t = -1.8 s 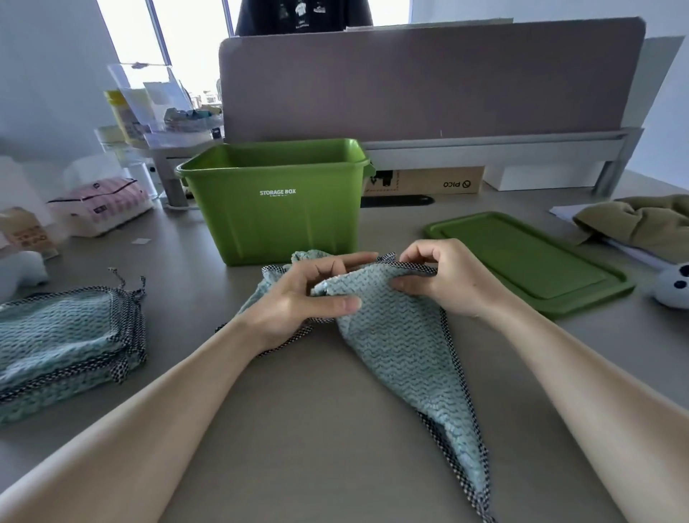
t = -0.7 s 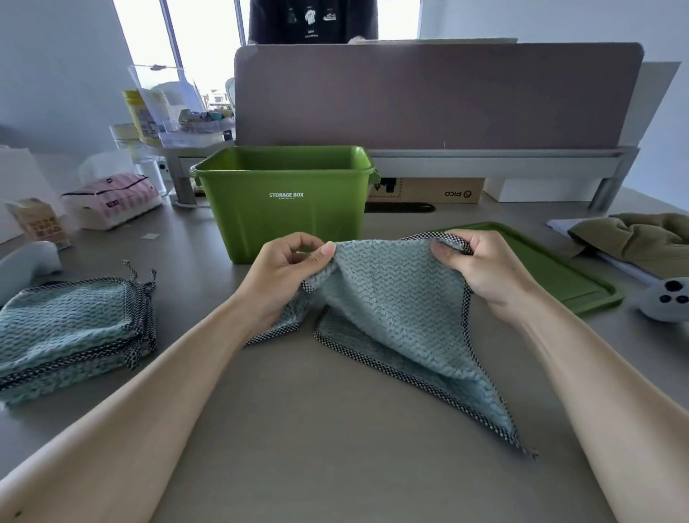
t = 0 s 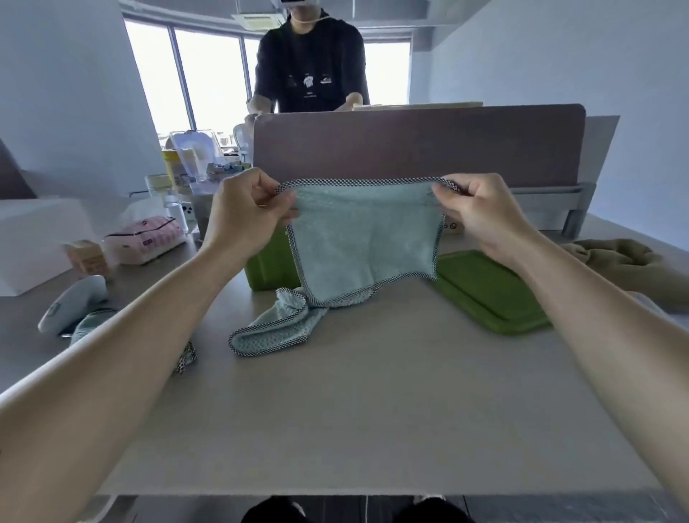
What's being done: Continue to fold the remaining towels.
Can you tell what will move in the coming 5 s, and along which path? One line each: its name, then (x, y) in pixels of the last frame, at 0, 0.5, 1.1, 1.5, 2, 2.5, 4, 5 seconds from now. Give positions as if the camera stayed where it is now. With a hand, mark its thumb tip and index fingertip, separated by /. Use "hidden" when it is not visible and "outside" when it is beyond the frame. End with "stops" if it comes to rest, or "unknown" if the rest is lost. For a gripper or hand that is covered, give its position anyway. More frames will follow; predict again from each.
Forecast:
teal towel with checkered trim: (364, 237) (372, 365) (378, 409) (390, 390) (382, 393) (381, 387) (380, 352) (363, 351)
left hand: (292, 194)/(284, 199) (302, 401)/(286, 397) (358, 357)/(371, 346) (386, 374)/(388, 329) (326, 427)/(322, 397) (317, 416)/(312, 410) (327, 318)/(327, 317) (342, 334)/(312, 331)
right hand: (427, 185)/(427, 206) (458, 366)/(451, 373) (463, 407)/(450, 402) (423, 365)/(409, 329) (479, 405)/(454, 386) (468, 412)/(458, 408) (411, 322)/(420, 322) (391, 368)/(367, 326)

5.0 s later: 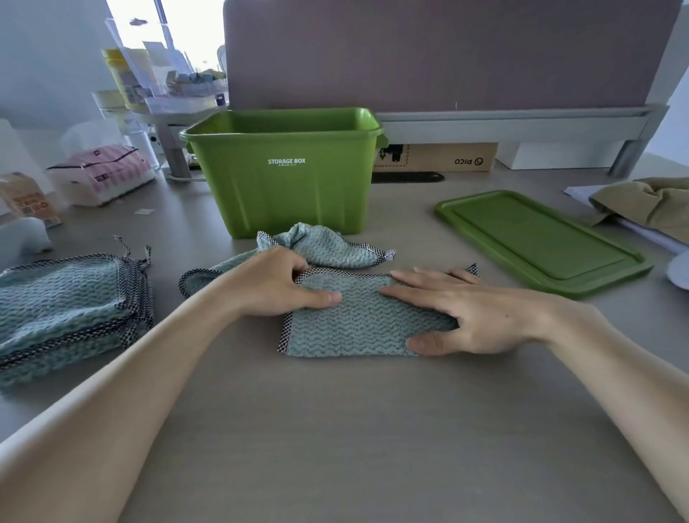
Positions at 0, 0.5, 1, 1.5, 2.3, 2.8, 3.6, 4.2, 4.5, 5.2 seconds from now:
teal towel with checkered trim: (371, 318) (366, 310) (388, 316) (423, 328) (426, 311) (430, 317) (433, 311) (430, 312) (419, 318) (419, 289)
left hand: (345, 297)/(306, 291) (315, 288)/(319, 261) (366, 267)/(378, 227) (448, 300)/(466, 259) (454, 331)/(435, 285) (459, 344)/(455, 306) (468, 327)/(470, 305) (453, 336)/(422, 269) (434, 301)/(387, 245) (409, 310)/(426, 264)
right hand: (411, 344)/(377, 286) (398, 334)/(374, 280) (427, 333)/(401, 293) (476, 319)/(479, 290) (470, 305)/(479, 294) (466, 296)/(464, 298) (470, 300)/(469, 295) (444, 318)/(419, 270) (453, 343)/(421, 271) (438, 319)/(424, 233)

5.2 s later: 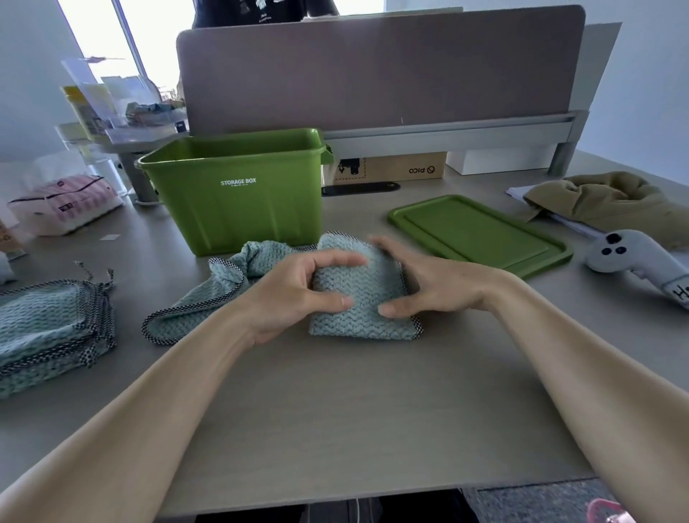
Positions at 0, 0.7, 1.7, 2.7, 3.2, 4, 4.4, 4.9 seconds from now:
teal towel with checkered trim: (362, 289) (214, 280) (23, 315) (12, 318) stops
teal towel with checkered trim: (229, 280) (229, 280) (229, 280) (257, 269) (289, 290) (310, 303) (297, 222) (300, 295)
left hand: (350, 308)/(365, 267) (177, 328)/(179, 247) outside (254, 291)/(237, 272) (278, 253)/(274, 264) (280, 286)/(289, 267) (222, 191)/(222, 199) (227, 352)/(208, 349)
right hand: (377, 314)/(368, 239) (238, 279)/(240, 263) (44, 320)/(56, 277) (309, 259)/(306, 242) (322, 253)/(337, 262) (313, 252)/(312, 248) (352, 178)/(345, 175) (399, 284)/(380, 281)

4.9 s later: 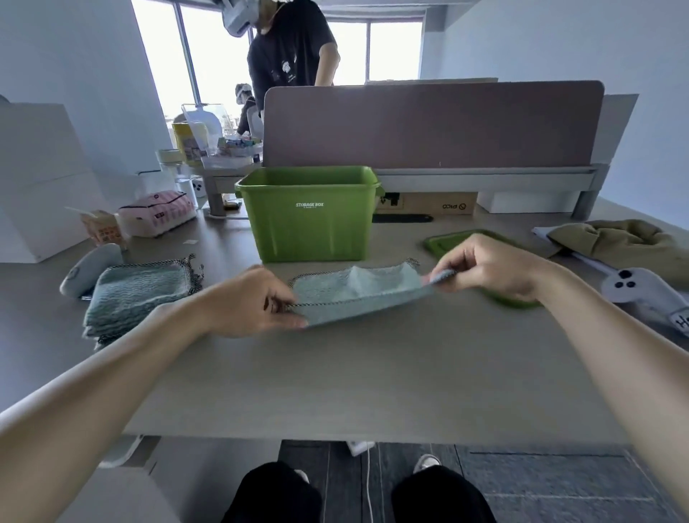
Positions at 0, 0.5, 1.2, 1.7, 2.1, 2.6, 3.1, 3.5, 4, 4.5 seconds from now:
teal towel with checkered trim: (361, 293) (373, 324) (357, 327) (364, 327) (363, 317) (365, 295) (367, 307) (368, 312) stops
left hand: (314, 325)/(291, 326) (337, 298)/(338, 277) (331, 259)/(321, 264) (327, 277)/(316, 273) (306, 249)/(308, 257) (307, 252)/(309, 249) (304, 295)/(308, 286) (300, 314)/(299, 307) (312, 313)/(305, 318) (325, 328)/(314, 330)
right hand: (440, 291)/(425, 287) (402, 297)/(390, 282) (379, 285)/(376, 261) (393, 280)/(405, 269) (402, 261)/(416, 256) (412, 249)/(416, 245) (427, 293)/(427, 292) (441, 316)/(439, 312) (434, 321)/(429, 323) (431, 348)/(434, 343)

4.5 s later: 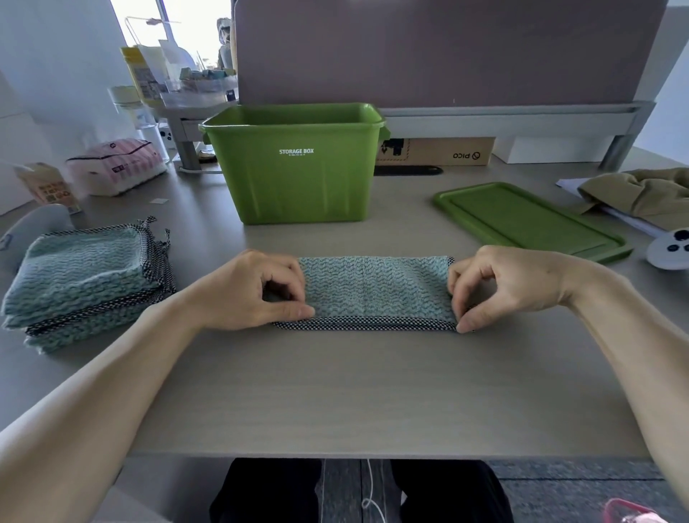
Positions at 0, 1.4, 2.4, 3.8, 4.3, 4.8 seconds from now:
teal towel with checkered trim: (371, 292) (354, 292) (382, 290) (421, 289) (415, 292) (420, 288)
left hand: (319, 310)/(306, 311) (312, 284)/(293, 279) (318, 266)/(339, 221) (439, 297)/(421, 250) (410, 254)/(362, 261) (397, 276)/(412, 249)
right hand: (452, 333)/(455, 326) (387, 300)/(379, 255) (406, 284)/(407, 230) (439, 274)/(427, 233) (451, 308)/(426, 252) (444, 310)/(424, 245)

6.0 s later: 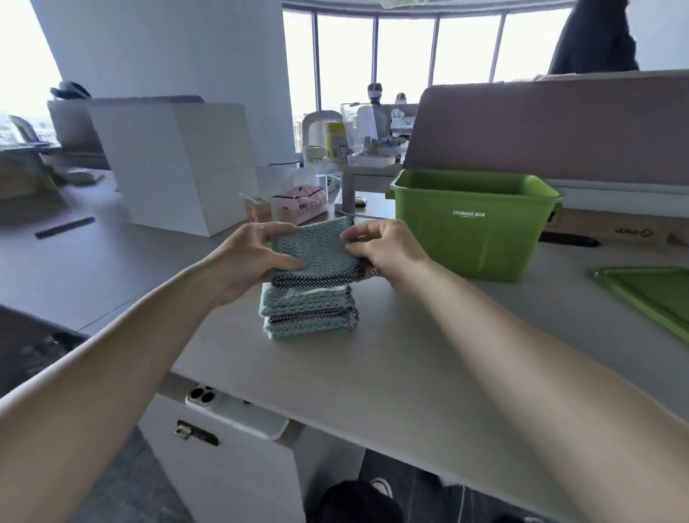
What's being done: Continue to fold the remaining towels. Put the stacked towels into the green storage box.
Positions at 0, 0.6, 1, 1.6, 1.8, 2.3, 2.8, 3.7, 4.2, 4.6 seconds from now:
teal towel with checkered trim: (318, 252) (304, 274) (316, 263) (374, 188) (405, 161) (450, 144) (465, 144) (479, 190) (472, 214) (460, 225)
stack of folded teal towels: (309, 313) (309, 313) (315, 285) (376, 195) (409, 167) (455, 143) (470, 142) (484, 190) (477, 215) (463, 226)
green storage box: (470, 223) (470, 223) (470, 223) (470, 223) (470, 223) (470, 223) (470, 223) (487, 220) (514, 193) (520, 195)
left hand: (307, 273)/(303, 235) (292, 287)/(281, 273) (318, 269)/(300, 262) (363, 206)/(339, 144) (388, 144)/(373, 121) (435, 131)/(422, 107) (454, 124)/(437, 118) (420, 157)/(413, 176) (436, 141)/(438, 150) (439, 143)/(438, 153)
right hand: (344, 252)/(344, 241) (323, 270)/(330, 273) (319, 272)/(340, 274) (382, 202)/(377, 204) (414, 180)/(424, 159) (465, 123)/(455, 143) (472, 145)/(472, 135) (491, 190)/(485, 183) (483, 211)/(482, 202) (467, 222)/(467, 220)

